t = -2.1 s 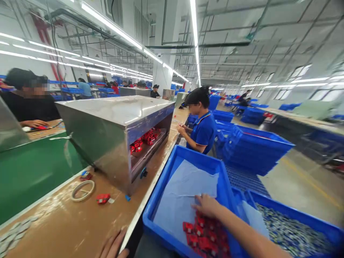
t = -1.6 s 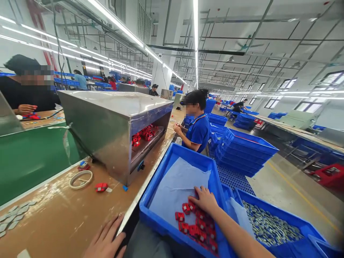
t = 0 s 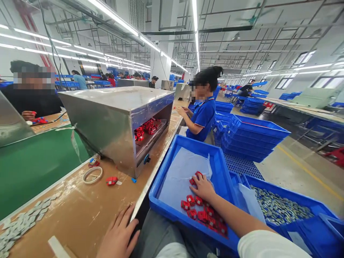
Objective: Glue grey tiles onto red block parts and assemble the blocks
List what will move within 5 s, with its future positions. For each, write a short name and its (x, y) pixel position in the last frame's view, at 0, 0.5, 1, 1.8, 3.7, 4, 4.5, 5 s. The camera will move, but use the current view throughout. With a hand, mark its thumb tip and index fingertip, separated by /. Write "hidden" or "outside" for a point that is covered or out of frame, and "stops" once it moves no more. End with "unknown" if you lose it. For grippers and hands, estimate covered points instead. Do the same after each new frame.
handful of red block parts: (196, 179) (195, 175) (196, 179) (199, 171) hidden hidden hidden hidden
right hand: (191, 186)/(192, 178) (190, 177)/(193, 171) (193, 183)/(194, 176) (194, 172)/(197, 170) (197, 229)/(177, 208) (186, 221)/(176, 213) (196, 222)/(186, 214) (194, 227)/(182, 214)

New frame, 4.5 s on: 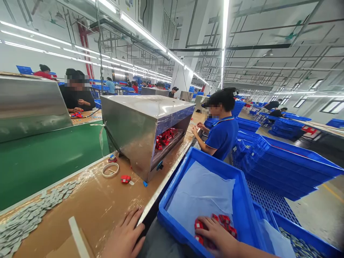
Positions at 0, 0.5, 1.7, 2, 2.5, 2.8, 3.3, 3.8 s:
handful of red block parts: (200, 229) (198, 232) (188, 232) (188, 231) (187, 227) (186, 223) (186, 217) (164, 154)
left hand: (140, 234)/(140, 232) (140, 232)/(142, 228) stops
right hand: (205, 247)/(193, 233) (202, 252)/(189, 232) (195, 246)/(179, 223) (191, 243)/(179, 225) (186, 239)/(179, 221) (187, 231)/(178, 219) (190, 223)/(182, 216) (164, 156)/(161, 150)

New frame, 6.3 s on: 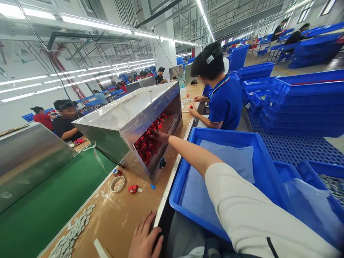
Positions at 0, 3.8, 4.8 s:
right hand: (150, 139)/(148, 134) (167, 124)/(167, 123) outside/(237, 213)

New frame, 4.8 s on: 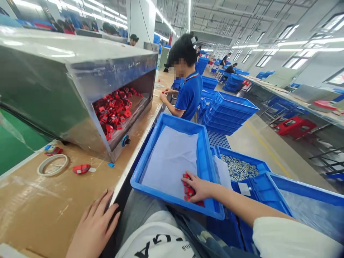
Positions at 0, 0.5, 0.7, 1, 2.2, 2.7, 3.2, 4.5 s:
handful of red block parts: (187, 179) (185, 176) (184, 164) (181, 152) (184, 141) (146, 104) (143, 111) hidden
red block part: hidden hidden (181, 175) (175, 156) (169, 148) (169, 148) (169, 148) hidden
right hand: (191, 207)/(182, 180) (192, 201)/(181, 181) (182, 181)/(181, 168) (175, 160)/(178, 152) (180, 139)/(181, 141) (152, 98)/(149, 105) (153, 109)/(152, 112) (200, 203)/(187, 184)

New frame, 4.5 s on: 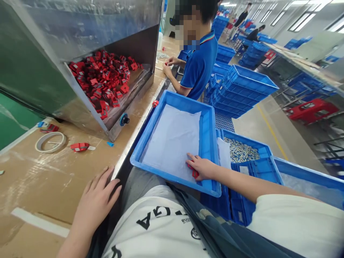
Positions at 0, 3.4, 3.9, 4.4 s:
blue plastic tray: (176, 140) hidden (168, 142) (170, 141)
white liner sheet: (173, 140) (173, 127) (172, 127) (171, 128)
handful of red block parts: (193, 169) (168, 132) (170, 134) (173, 126)
right hand: (198, 180)/(186, 163) (161, 133)/(162, 128) (163, 137)/(164, 131) (166, 128)/(168, 125)

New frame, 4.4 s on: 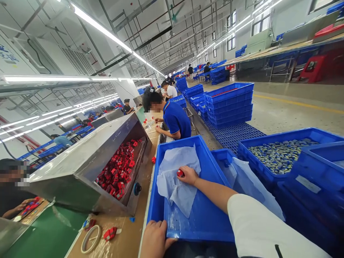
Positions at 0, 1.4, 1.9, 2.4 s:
blue plastic tray: (185, 190) (192, 190) (188, 192) (192, 185)
handful of red block parts: (181, 173) (182, 178) (158, 159) (138, 143)
left hand: (175, 237)/(166, 231) (181, 241)/(168, 234) (182, 242)/(170, 235) (187, 248)/(173, 238)
right hand: (179, 177)/(180, 173) (182, 187)/(182, 182) unknown

